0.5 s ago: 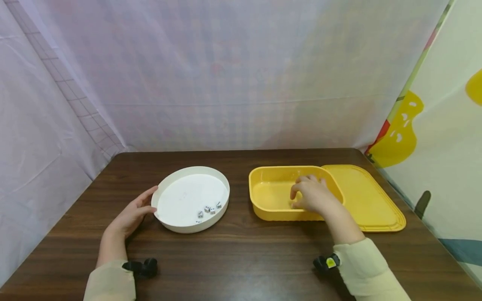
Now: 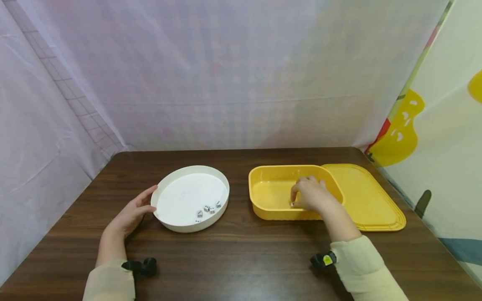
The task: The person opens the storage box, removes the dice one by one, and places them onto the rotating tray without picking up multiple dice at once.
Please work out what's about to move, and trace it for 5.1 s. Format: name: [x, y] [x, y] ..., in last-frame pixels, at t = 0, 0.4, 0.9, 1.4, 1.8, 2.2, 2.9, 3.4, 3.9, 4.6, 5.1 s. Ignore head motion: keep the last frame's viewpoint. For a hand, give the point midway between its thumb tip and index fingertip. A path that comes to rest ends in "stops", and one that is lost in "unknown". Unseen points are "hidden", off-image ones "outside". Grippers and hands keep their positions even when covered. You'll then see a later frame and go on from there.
small white die: [291, 205] [292, 206] [293, 205] [293, 203] [290, 197] [283, 191] [265, 190] [247, 190] [233, 192] [227, 192] [225, 195]
right hand: [298, 203] [299, 204] [299, 205] [299, 202] [296, 197] [288, 192] [270, 190] [254, 190] [241, 191] [232, 193] [230, 195]

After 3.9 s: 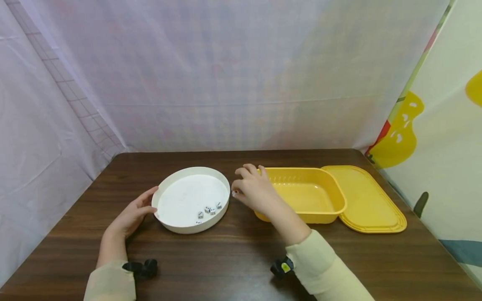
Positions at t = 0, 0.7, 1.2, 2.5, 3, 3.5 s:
small white die: [233, 193] [228, 193] [226, 196] [224, 202] stops
right hand: [241, 192] [233, 194] [231, 196] [235, 197] [243, 199] [255, 193]

